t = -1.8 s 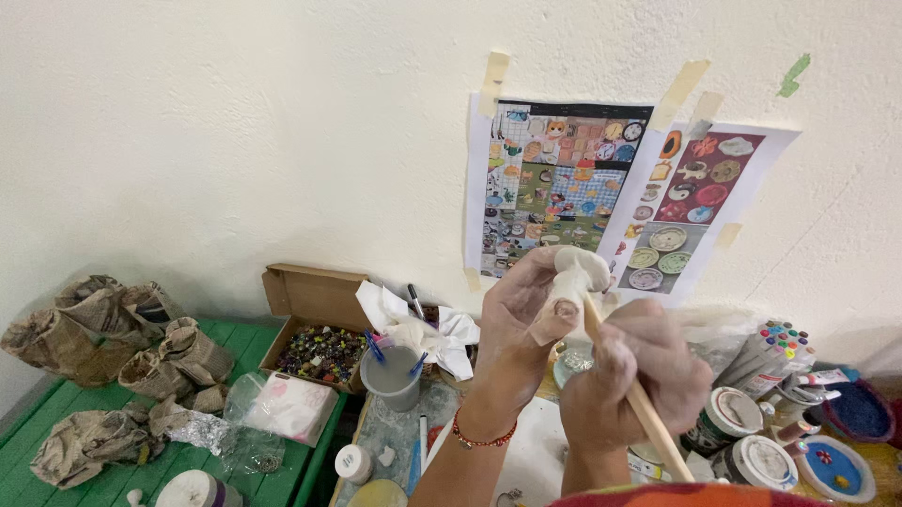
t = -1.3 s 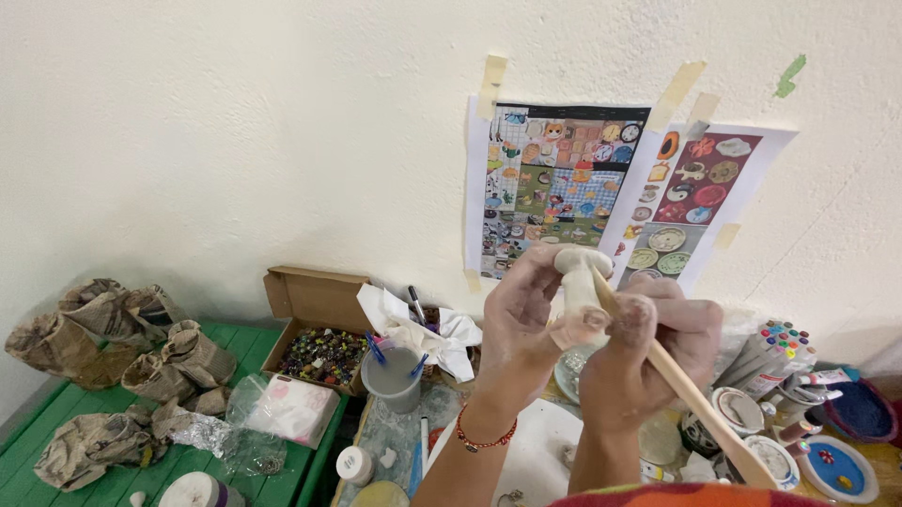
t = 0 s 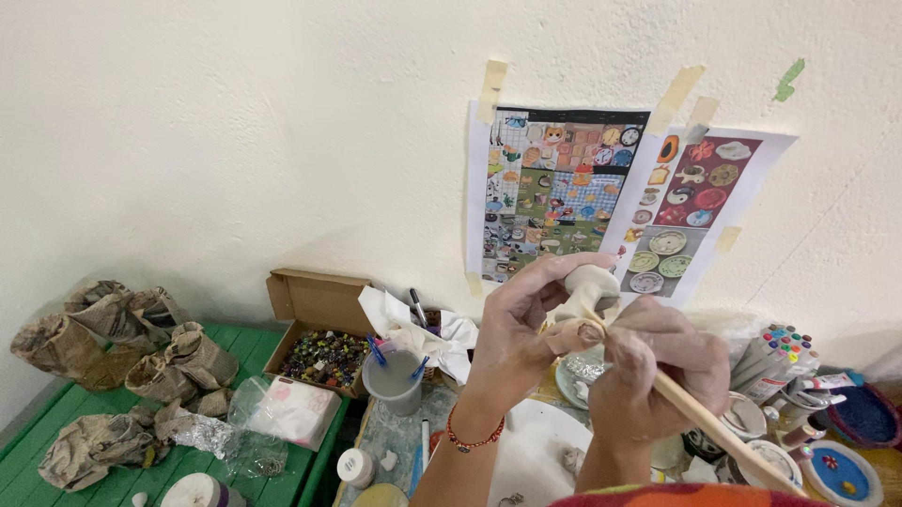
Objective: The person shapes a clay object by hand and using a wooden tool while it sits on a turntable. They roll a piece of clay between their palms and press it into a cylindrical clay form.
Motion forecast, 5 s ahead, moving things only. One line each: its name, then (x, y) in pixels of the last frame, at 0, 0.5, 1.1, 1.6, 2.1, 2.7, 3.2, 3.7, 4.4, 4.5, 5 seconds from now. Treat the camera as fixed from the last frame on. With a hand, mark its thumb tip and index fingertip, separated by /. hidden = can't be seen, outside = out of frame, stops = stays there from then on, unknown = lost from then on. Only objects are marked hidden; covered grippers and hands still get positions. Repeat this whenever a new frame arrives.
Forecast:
flat wooden sculpting tool: (686, 404) (679, 384) (714, 398) (700, 385) (674, 393) (678, 398) (680, 394) (671, 395) (686, 408) (690, 403) (672, 430)
left hand: (604, 331)/(603, 261) (597, 324)/(591, 261) (593, 335)/(567, 254) (595, 325)/(575, 264) (576, 338)/(556, 269) (581, 312)/(563, 256) (586, 322)/(570, 261) (578, 332)/(562, 266) (599, 337)/(592, 260) (606, 337)/(599, 262) (591, 348)/(604, 269)
right hand: (642, 340)/(644, 345) (623, 298)/(634, 314) (635, 324)/(637, 334) (648, 313)/(647, 324) (639, 339)/(647, 332) (636, 329)/(640, 329) (648, 329)/(650, 332) (643, 344)/(649, 334) (660, 353)/(658, 345) (658, 348)/(662, 338) (643, 368)/(648, 354)

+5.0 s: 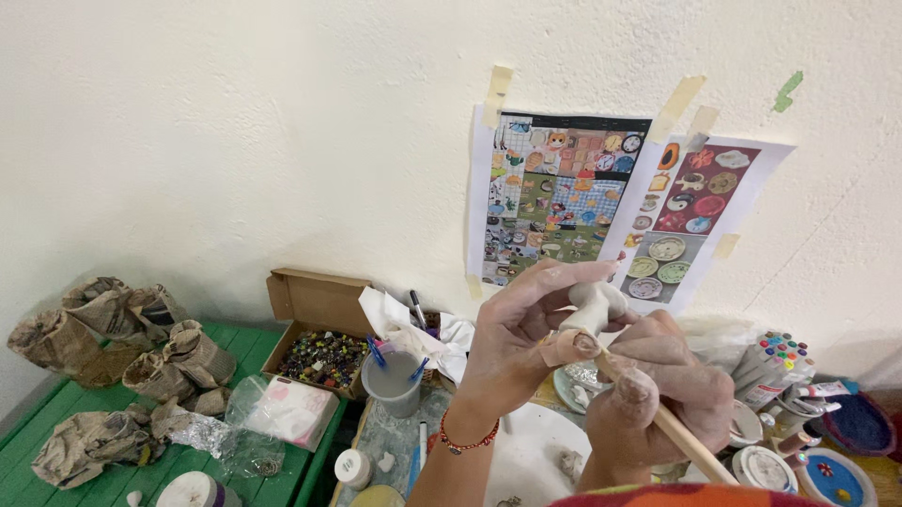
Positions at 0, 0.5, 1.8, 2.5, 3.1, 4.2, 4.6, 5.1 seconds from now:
small grey clay mushroom: (592, 310) (586, 310) (589, 287) (588, 297) (591, 297) (598, 314) (596, 318) (585, 293)
flat wooden sculpting tool: (674, 430) (676, 399) (709, 388) (703, 407) (707, 390) (706, 413) (740, 383) (735, 420)
left hand: (594, 347)/(607, 268) (595, 344)/(600, 273) (599, 312)/(589, 256) (599, 327)/(586, 264) (605, 329)/(593, 265) (606, 350)/(605, 281) (615, 362)/(610, 290) (568, 301)/(596, 258)
right hand: (646, 367)/(650, 354) (655, 340)/(650, 338) (663, 313)/(655, 333) (665, 332)/(655, 333) (671, 314)/(662, 328) (664, 338)/(657, 348) (680, 311)/(662, 334) (702, 354)/(676, 363)

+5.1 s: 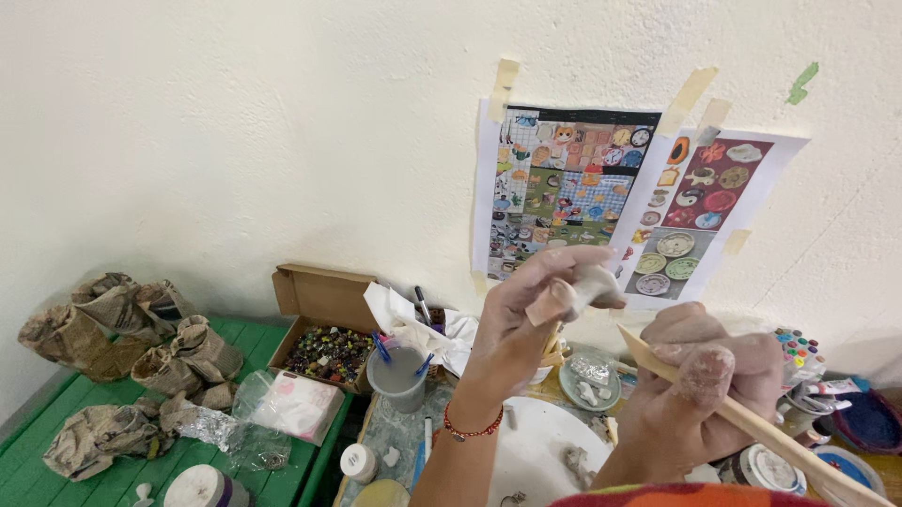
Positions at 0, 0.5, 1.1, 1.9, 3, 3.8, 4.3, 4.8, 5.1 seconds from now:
small grey clay mushroom: (592, 289) (598, 313) (593, 306) (575, 305) (571, 304) (539, 444) outside outside outside
flat wooden sculpting tool: (743, 418) (697, 425) (729, 401) (722, 354) (767, 399) (688, 500) outside outside outside
left hand: (574, 296)/(603, 253) (610, 352)/(607, 275) (607, 345)/(603, 269) (611, 345)/(563, 242) (599, 352)/(559, 272) (554, 485)/(556, 415) outside/(555, 499) outside outside
right hand: (710, 351)/(683, 361) (666, 371)/(668, 358) (675, 312)/(663, 329) (711, 311)/(670, 310) (746, 330)/(700, 340) (651, 465)/(653, 467) outside outside outside

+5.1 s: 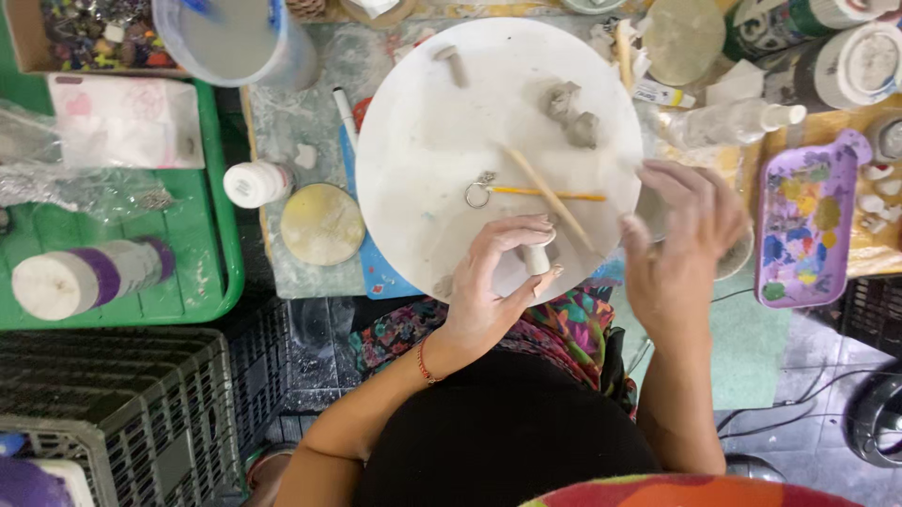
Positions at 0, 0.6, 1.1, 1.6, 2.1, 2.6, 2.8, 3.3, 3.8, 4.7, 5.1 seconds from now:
small grey clay mushroom: (536, 253) (547, 255) (563, 283) (561, 316) (562, 308) (609, 272) (629, 295) (674, 378) (665, 460) (628, 474) (587, 449)
left hand: (559, 271)/(542, 236) (569, 276)/(549, 232) (580, 317)/(574, 254) (570, 356)/(577, 298) (567, 351)/(585, 277) (601, 307)/(628, 256) (634, 336)/(643, 271) (657, 433)/(687, 342) outside/(673, 404) outside/(630, 446) (603, 491)/(587, 420)
right hand: (619, 224)/(644, 179) (679, 216)/(680, 187) (660, 387)/(635, 307) (631, 396)/(615, 313) (675, 431)/(628, 335) (617, 239)/(632, 228) (754, 281)/(724, 252) outside/(720, 401) outside/(743, 504) (842, 503)/(791, 449) (629, 240)/(666, 239)

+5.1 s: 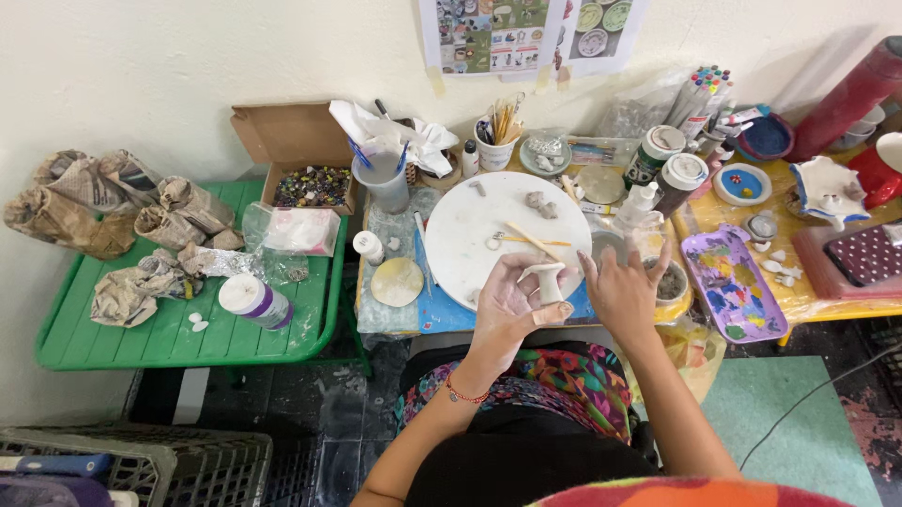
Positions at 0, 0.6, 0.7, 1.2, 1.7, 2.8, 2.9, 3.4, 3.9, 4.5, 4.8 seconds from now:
left hand: (562, 313)/(543, 265) (565, 327)/(555, 271) (562, 329)/(556, 273) (556, 331)/(544, 274) (561, 325)/(546, 275) (551, 301)/(535, 263) (552, 302)/(534, 265) (560, 321)/(547, 278) (557, 328)/(549, 280) (538, 309)/(527, 271) (542, 295)/(539, 261)
right hand: (584, 258)/(609, 260) (599, 347)/(603, 333) (618, 360)/(604, 333) (625, 346)/(602, 324) (598, 348)/(592, 323) (583, 272)/(602, 273) (596, 264)/(609, 256) (595, 327)/(599, 326) (603, 338)/(589, 331) (608, 295)/(601, 280) (593, 275)/(612, 269)

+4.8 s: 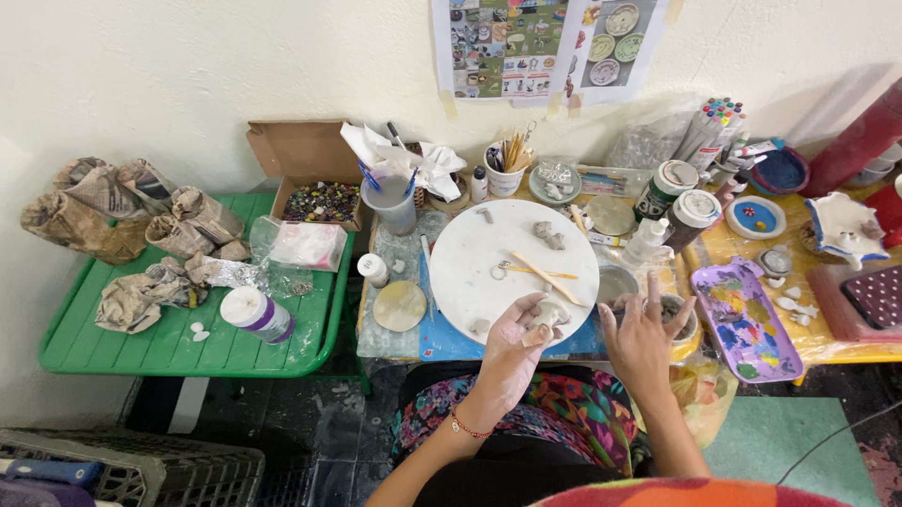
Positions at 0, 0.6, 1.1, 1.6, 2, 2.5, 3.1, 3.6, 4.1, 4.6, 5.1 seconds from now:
small grey clay mushroom: (547, 318) (545, 309) (547, 314) (554, 323) (558, 328) (553, 319) (565, 328) (561, 331) (562, 334) (564, 342) (571, 351)
left hand: (547, 329)/(545, 293) (547, 326)/(548, 294) (548, 333)/(549, 295) (557, 348)/(555, 303) (562, 351)/(559, 309) (560, 343)/(553, 300) (573, 351)/(558, 294) (573, 361)/(566, 316) (564, 361)/(563, 315) (572, 372)/(565, 318) (574, 384)/(573, 332)
right hand: (601, 308)/(620, 303) (572, 364)/(582, 350) (586, 380)/(586, 357) (587, 386)/(588, 357) (605, 369)/(596, 347) (634, 329)/(630, 321) (606, 299)/(625, 294) (602, 395)/(608, 372) (608, 383)/(602, 361) (612, 393)/(600, 363) (625, 398)/(610, 373)

